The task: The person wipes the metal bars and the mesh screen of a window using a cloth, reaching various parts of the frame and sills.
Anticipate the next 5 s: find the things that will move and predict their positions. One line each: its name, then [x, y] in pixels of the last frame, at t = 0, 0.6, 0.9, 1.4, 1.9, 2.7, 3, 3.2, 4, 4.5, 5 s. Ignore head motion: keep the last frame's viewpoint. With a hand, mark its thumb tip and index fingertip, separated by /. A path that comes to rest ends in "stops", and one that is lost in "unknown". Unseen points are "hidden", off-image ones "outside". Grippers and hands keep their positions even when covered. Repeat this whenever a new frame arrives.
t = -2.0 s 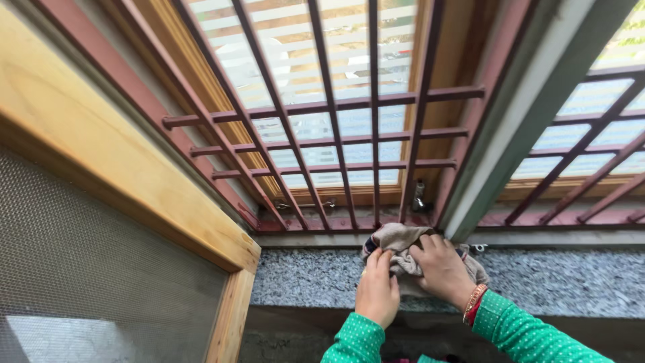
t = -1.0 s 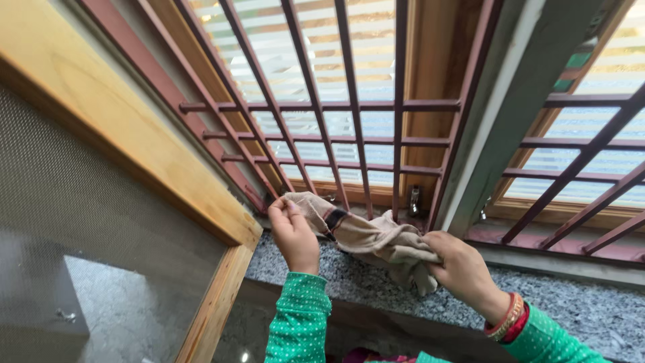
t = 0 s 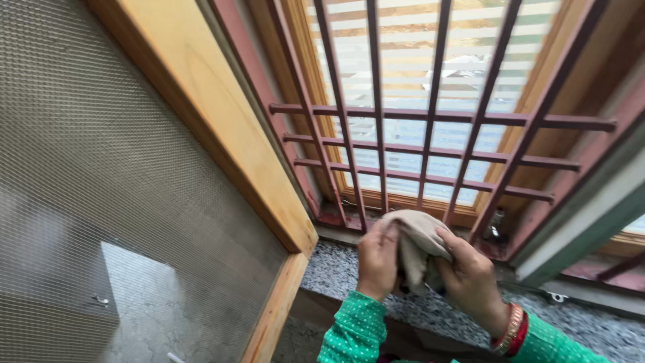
beige cleaning cloth: [415, 247] [376, 252] [361, 252] [479, 262] [498, 256] [495, 261] [504, 276] [503, 286] [517, 256] [525, 242] outside
left hand: [394, 222]/[402, 215] [359, 279]/[352, 263] [370, 276]/[362, 259] [451, 300]/[436, 251] [495, 317]/[492, 257] [475, 311]/[466, 255] [484, 315]/[476, 259] [475, 323]/[472, 270] [489, 301]/[492, 261] [514, 303]/[512, 250] [618, 246]/[605, 189]
right hand: [437, 256]/[439, 229] [349, 276]/[333, 244] [349, 267]/[328, 245] [457, 287]/[449, 252] [483, 285]/[495, 242] [466, 283]/[464, 250] [482, 282]/[484, 254] [487, 283]/[489, 263] [510, 277]/[504, 251] [534, 254]/[527, 239] [630, 170]/[636, 170]

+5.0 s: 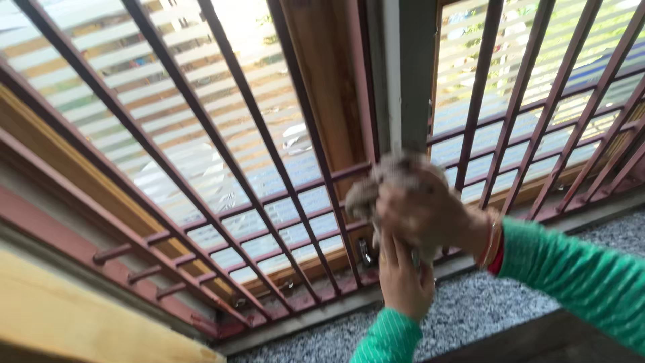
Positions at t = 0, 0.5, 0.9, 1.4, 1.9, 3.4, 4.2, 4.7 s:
beige cleaning cloth: [395, 197] [407, 282] [395, 229] [378, 148] [408, 259] [385, 329] [378, 329] [379, 336]
left hand: [427, 262]/[391, 226] [417, 321]/[412, 297] [431, 293]/[406, 246] [431, 229]/[386, 191] [414, 293]/[413, 280] [386, 353]/[361, 318] [389, 351]/[355, 305] [391, 346]/[354, 305]
right hand: [381, 218]/[383, 217] [397, 304]/[400, 301] [367, 251]/[383, 247] [336, 197]/[358, 173] [401, 289]/[401, 282] [402, 323]/[397, 314] [389, 348]/[366, 312] [387, 345]/[363, 317]

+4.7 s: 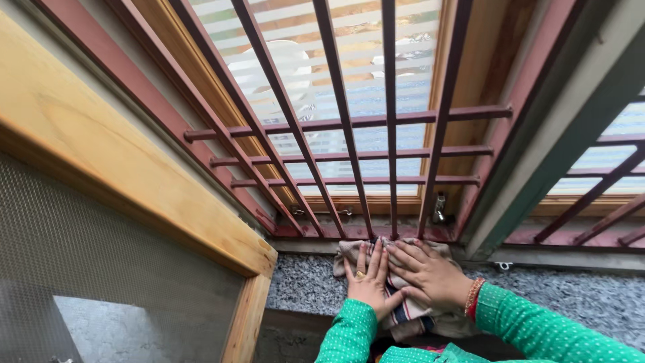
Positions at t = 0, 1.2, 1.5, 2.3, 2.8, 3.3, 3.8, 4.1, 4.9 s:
beige cleaning cloth: [398, 282] [325, 287] [330, 287] [345, 300] [323, 303] [315, 326] [306, 329] [318, 329] [340, 313]
left hand: [407, 294]/[383, 248] [327, 291]/[314, 256] [329, 289]/[316, 253] [346, 307]/[337, 268] [327, 316]/[311, 279] [328, 340]/[304, 301] [309, 331]/[284, 300] [334, 341]/[304, 310] [354, 320]/[327, 283]
right hand: [403, 293]/[389, 261] [324, 291]/[314, 269] [329, 288]/[317, 267] [350, 306]/[340, 280] [329, 320]/[314, 294] [330, 344]/[308, 317] [308, 341]/[285, 315] [335, 350]/[311, 326] [353, 331]/[332, 300]

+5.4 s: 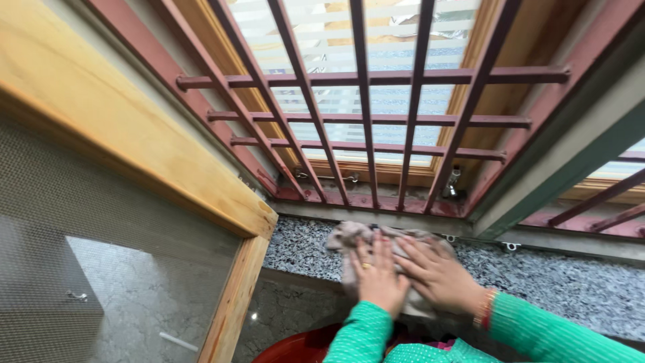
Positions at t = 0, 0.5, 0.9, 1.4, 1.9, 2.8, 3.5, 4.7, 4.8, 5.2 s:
beige cleaning cloth: [388, 262] [446, 254] [565, 246] [571, 233] [469, 244] [397, 226] [391, 175] [430, 84] outside [410, 14]
left hand: [403, 276]/[383, 236] [453, 271]/[440, 230] [584, 277]/[568, 232] [571, 271]/[566, 228] [456, 265]/[466, 247] [399, 240]/[387, 200] [391, 194]/[380, 161] [392, 104]/[396, 68] [406, 30]/outside [404, 36]/outside
right hand: [411, 280]/[397, 254] [460, 274]/[451, 246] [597, 273]/[589, 243] [592, 263]/[587, 230] [491, 271]/[473, 253] [410, 235]/[393, 204] [415, 177]/[393, 164] [426, 108]/[423, 74] [449, 4]/outside [445, 41]/outside

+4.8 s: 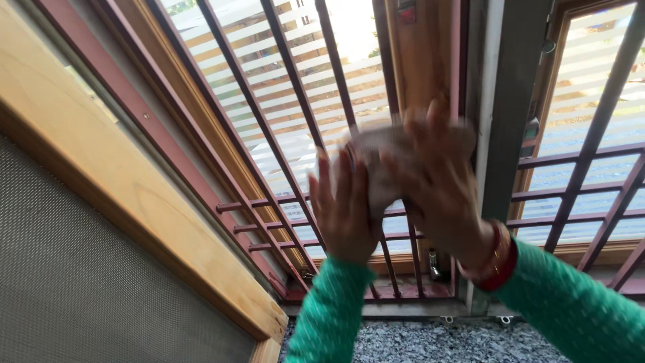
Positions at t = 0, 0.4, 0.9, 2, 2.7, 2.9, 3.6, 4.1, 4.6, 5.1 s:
beige cleaning cloth: [388, 163] [373, 181] [361, 143] outside hidden hidden outside [309, 28] [363, 183] [323, 82]
left hand: [372, 192]/[357, 160] [372, 193]/[365, 167] [359, 160]/[349, 131] outside unknown
right hand: [394, 178]/[383, 157] [401, 194]/[379, 165] [392, 160]/[367, 128] outside unknown

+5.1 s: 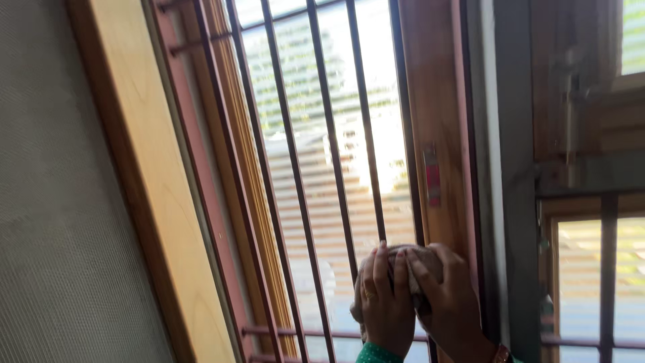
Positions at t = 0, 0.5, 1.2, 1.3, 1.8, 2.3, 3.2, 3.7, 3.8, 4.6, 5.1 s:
beige cleaning cloth: [403, 274] [377, 89] [387, 46] [386, 59] [405, 237] outside [369, 97] outside outside [364, 37] [377, 194]
left hand: [405, 280]/[397, 252] [377, 97]/[360, 55] [386, 45]/[369, 5] [386, 53]/[369, 15] [400, 238]/[393, 214] outside [370, 103]/[354, 65] outside outside [362, 34]/outside [379, 192]/[368, 162]
right hand: [415, 287]/[410, 252] [388, 87]/[378, 55] [397, 29]/outside [399, 43]/[400, 11] [412, 236]/[415, 215] outside [382, 94]/[378, 53] outside outside [373, 25]/outside [397, 191]/[400, 169]

